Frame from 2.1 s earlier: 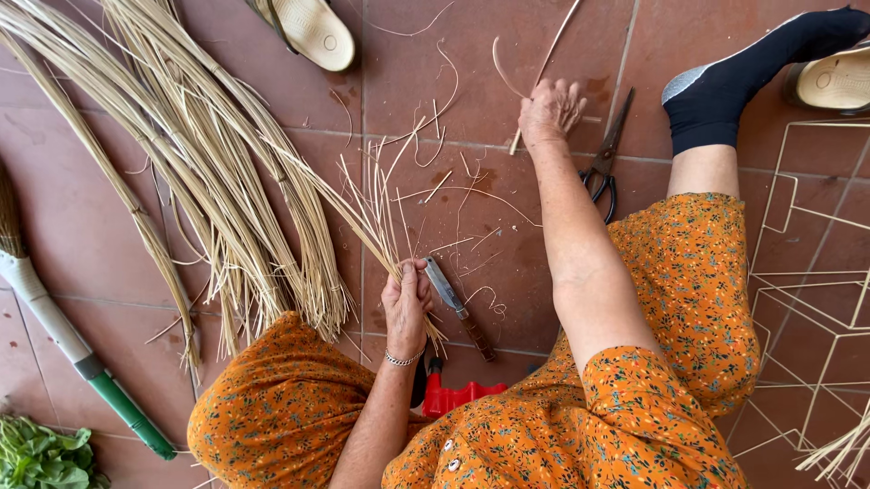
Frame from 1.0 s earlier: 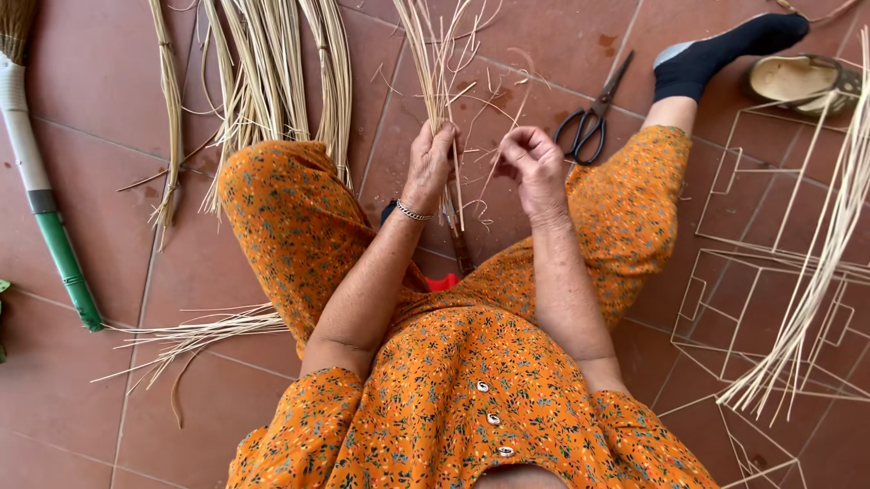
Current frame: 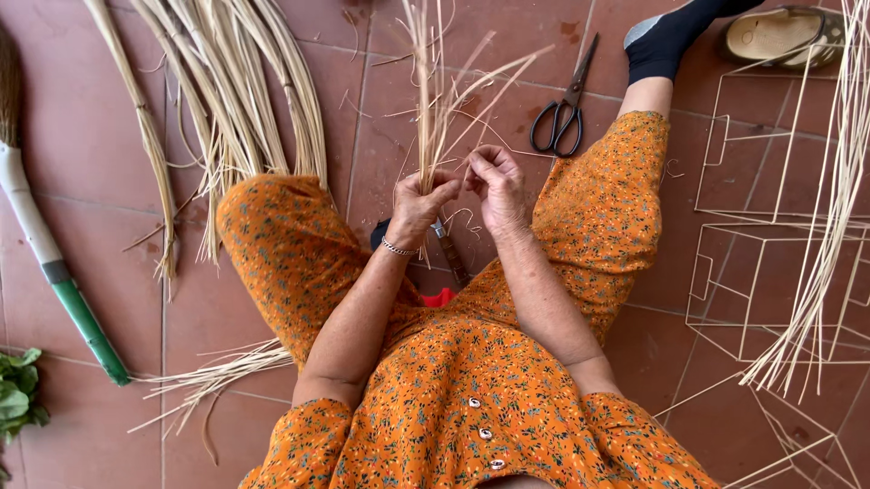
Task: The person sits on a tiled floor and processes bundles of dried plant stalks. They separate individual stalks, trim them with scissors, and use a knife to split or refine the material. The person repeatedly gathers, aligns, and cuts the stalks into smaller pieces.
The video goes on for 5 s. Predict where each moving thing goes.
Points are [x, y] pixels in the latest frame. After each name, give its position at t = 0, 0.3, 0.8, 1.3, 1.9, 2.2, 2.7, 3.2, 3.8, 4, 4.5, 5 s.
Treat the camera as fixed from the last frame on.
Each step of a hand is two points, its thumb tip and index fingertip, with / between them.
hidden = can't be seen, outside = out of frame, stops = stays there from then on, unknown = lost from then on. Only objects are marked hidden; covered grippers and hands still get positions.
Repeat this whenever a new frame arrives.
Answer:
bundle of thin dried stalks: [428, 143] [431, 144] [385, 135] [367, 138] [369, 137] [388, 139] [344, 113] [379, 41] [375, 33] [375, 52] [370, 123] [388, 156]
black metal scissors: [571, 98] [571, 98] [593, 95] [586, 94] [502, 188] [500, 169] [522, 162] [534, 148] [520, 155] [521, 158] [526, 208] [559, 218]
left hand: [456, 183]/[455, 178] [462, 180]/[459, 174] [427, 159]/[426, 154] [416, 161]/[412, 152] [415, 161]/[412, 152] [429, 170]/[427, 161] [377, 126]/[381, 130] [393, 78]/[386, 73] [411, 72]/[411, 73] [417, 96]/[419, 92] [424, 174]/[424, 170] [432, 214]/[436, 206]
right hand: [475, 155]/[476, 155] [476, 152]/[476, 150] [567, 132]/[585, 119] [569, 114]/[597, 97] [517, 214]/[499, 174] [507, 184]/[485, 174] [521, 171]/[507, 162] [538, 159]/[521, 155] [538, 162]/[506, 156] [555, 176]/[501, 159] [565, 259]/[504, 190] [604, 278]/[535, 194]

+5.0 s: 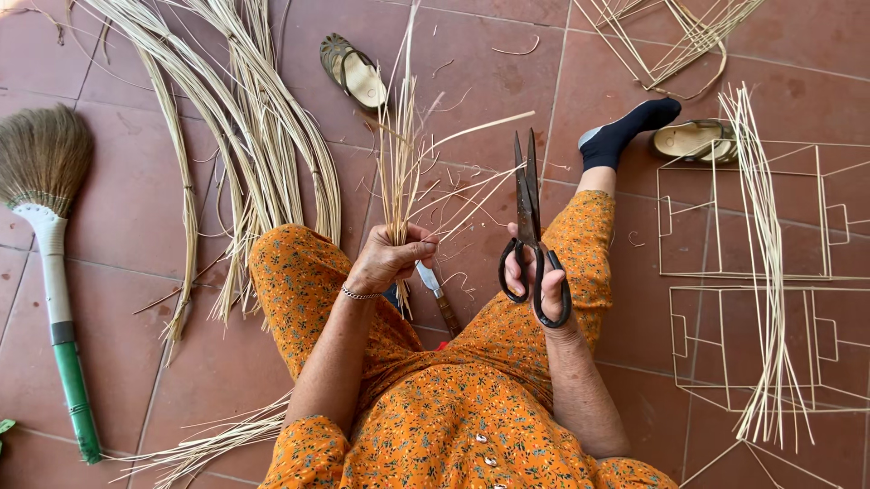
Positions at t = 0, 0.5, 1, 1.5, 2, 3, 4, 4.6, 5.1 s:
bundle of thin dried stalks: [397, 197] [398, 201] [392, 193] [397, 205] [412, 211] [373, 194] [329, 213] [393, 206] [413, 183]
black metal scissors: [529, 239] [524, 240] [524, 234] [495, 234] [485, 247] [510, 241] [535, 233] [543, 237] [543, 237]
single split stalk strip: hidden hidden hidden hidden hidden hidden hidden [430, 247] [625, 253]
left hand: [429, 244]/[433, 239] [427, 244]/[432, 242] [425, 238]/[431, 236] [427, 249]/[440, 250] [437, 264]/[449, 265] [400, 215]/[417, 217] [361, 218]/[374, 222] [425, 230]/[437, 228] [429, 216]/[445, 215]
right hand: [566, 276]/[510, 226] [546, 256]/[504, 233] [533, 248]/[501, 230] [511, 250]/[480, 232] [506, 257]/[465, 245] [498, 258]/[515, 244] [504, 248]/[516, 242] [436, 254]/[436, 244] [612, 276]/[610, 276]

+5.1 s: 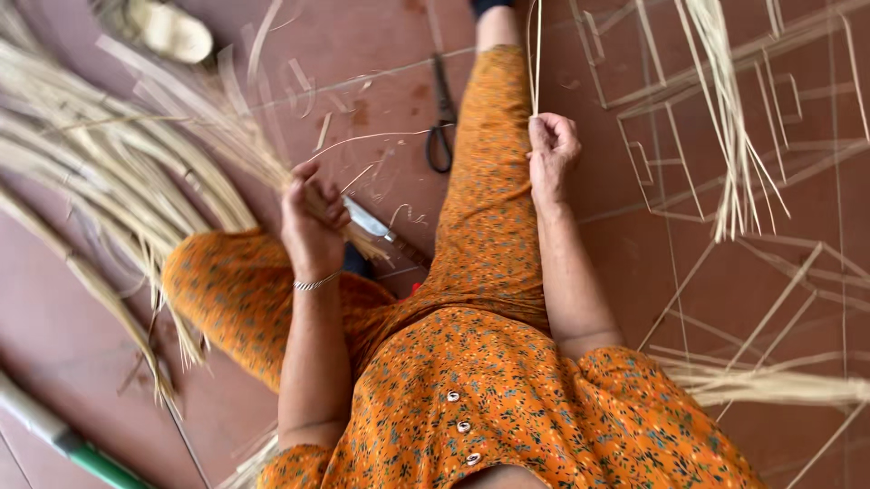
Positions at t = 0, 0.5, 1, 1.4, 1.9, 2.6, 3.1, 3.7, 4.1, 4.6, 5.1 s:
bundle of thin dried stalks: [252, 152] [300, 152] [312, 162] [302, 185] [260, 209] [164, 255] [167, 256] [204, 218] [227, 189] [218, 201] [284, 434]
single split stalk strip: [536, 95] [588, 185] [600, 147] [617, 148] hidden hidden hidden hidden hidden hidden hidden
long thin stalk strand: [374, 136] [374, 136] [374, 136] [374, 136] [374, 136] [383, 110] [334, 64] [290, 69] stops
left hand: [295, 179]/[314, 167] [335, 177]/[346, 171] [340, 187]/[356, 182] [330, 209]/[346, 206] [295, 222]/[314, 215] [206, 264]/[230, 251] [215, 259]/[235, 240] [256, 222]/[270, 207] [283, 204]/[296, 188] [276, 237]/[278, 196] [300, 408]/[301, 399]
right hand: [532, 129]/[530, 130] [583, 200]/[584, 196] [595, 141]/[596, 139] [580, 99]/[586, 90] [576, 25]/[570, 26] [398, 121]/[400, 125] outside [353, 175]/[308, 203] [357, 153]/[324, 183] [350, 148]/[328, 174] [370, 126]/[363, 148]

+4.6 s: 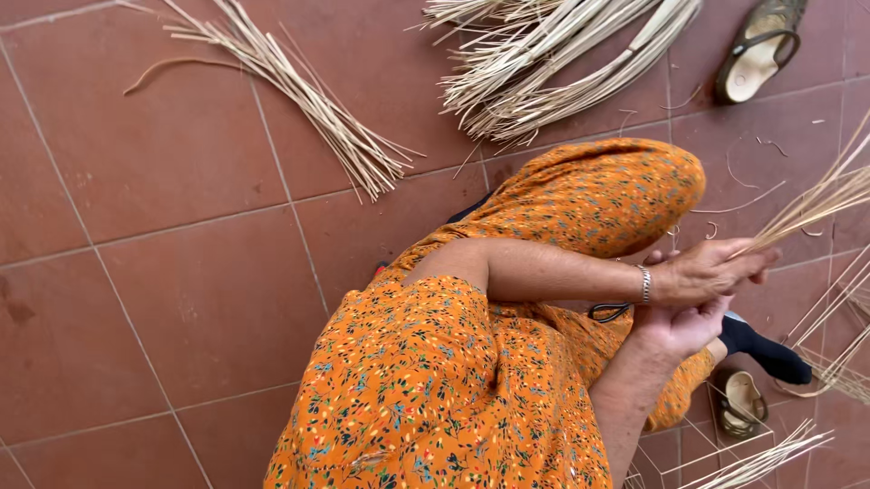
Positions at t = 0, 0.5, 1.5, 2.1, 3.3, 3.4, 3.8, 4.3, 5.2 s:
bundle of thin dried stalks: [802, 215] [354, 71] [321, 151] [315, 141] [205, 142] [499, 198] [123, 27] [305, 9] [626, 116]
left hand: [734, 247]/[766, 259] [389, 104]/[398, 106] [366, 169]/[336, 178] [369, 162]/[344, 179] [224, 174]/[253, 178] [225, 123]/[253, 131] [170, 40]/[202, 48] [326, 62]/[332, 80] [626, 207]/[615, 218]
right hand: [729, 290]/[710, 262] [708, 285]/[692, 275] [699, 234]/[690, 219] [669, 225]/[674, 215] [630, 228]/[634, 221] [627, 229]/[628, 221] [632, 246]/[634, 240] [631, 254]/[632, 250] [628, 219]/[599, 184]

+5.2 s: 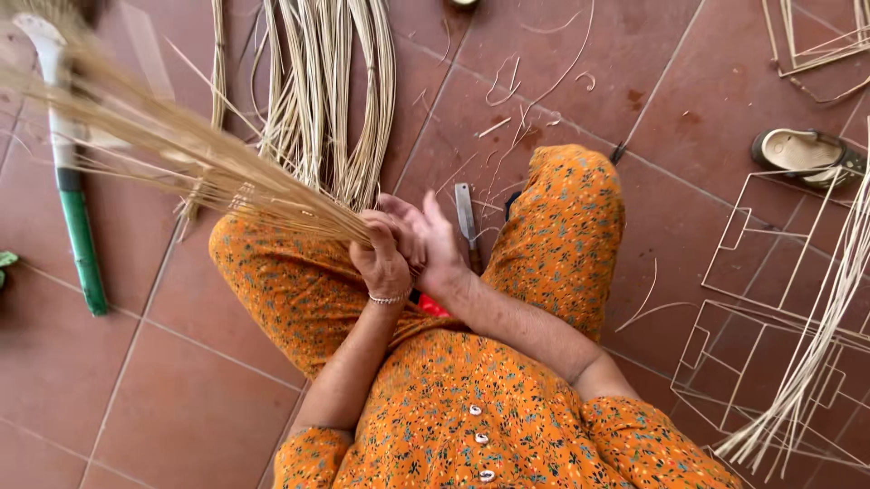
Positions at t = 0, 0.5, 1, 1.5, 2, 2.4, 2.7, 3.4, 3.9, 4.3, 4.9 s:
bundle of thin dried stalks: [279, 193] [338, 150] [472, 124] [512, 123] [539, 143] [573, 90] [483, 56] [476, 15] outside outside [652, 146]
long thin stalk strand: [571, 65] [571, 65] [571, 65] [571, 65] hidden hidden hidden [605, 118] [595, 11] [560, 46] [545, 111]
left hand: [362, 223]/[385, 225] [383, 203]/[404, 225] [421, 233]/[436, 264] [446, 233]/[452, 221] [456, 213]/[467, 196] [514, 134]/[520, 120] [481, 80]/[484, 79] [431, 58]/[436, 41] [483, 72]/[494, 63] [547, 61]/[555, 40] [539, 134]/[530, 123]
right hand: [435, 190]/[383, 201] [424, 188]/[391, 202] [424, 199]/[420, 181] [471, 174]/[457, 203] [509, 149]/[498, 137] [538, 68]/[523, 96] [557, 58]/[547, 63] [561, 121]/[556, 115] [593, 25]/[591, 22] [565, 77]/[561, 68] [564, 117]/[563, 113]

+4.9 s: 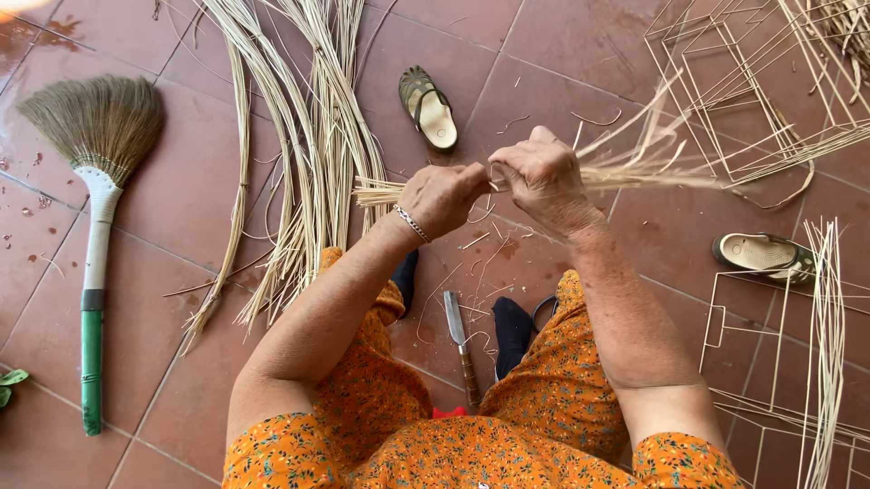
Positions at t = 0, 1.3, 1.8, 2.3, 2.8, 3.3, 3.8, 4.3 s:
bundle of thin dried stalks: [557, 179] [505, 76] [548, 123] [537, 118] [520, 101] [512, 98] [500, 100] [506, 97]
long thin stalk strand: [491, 182] [466, 141] [469, 155] [455, 115] [471, 151] [462, 138] [454, 138] [453, 135]
left hand: [484, 185]/[477, 179] [452, 125]/[451, 122] [468, 159]/[459, 160] [465, 146]/[473, 173] [474, 157]/[461, 143] [475, 151]/[483, 148] [465, 146]/[466, 146] [468, 141]/[470, 149]
right hand: [494, 163]/[493, 159] [479, 156]/[470, 155] [539, 121]/[494, 164] [469, 160]/[465, 134] [481, 158]/[478, 175] [483, 148]/[478, 131] [474, 154]/[471, 142] [480, 152]/[481, 142]

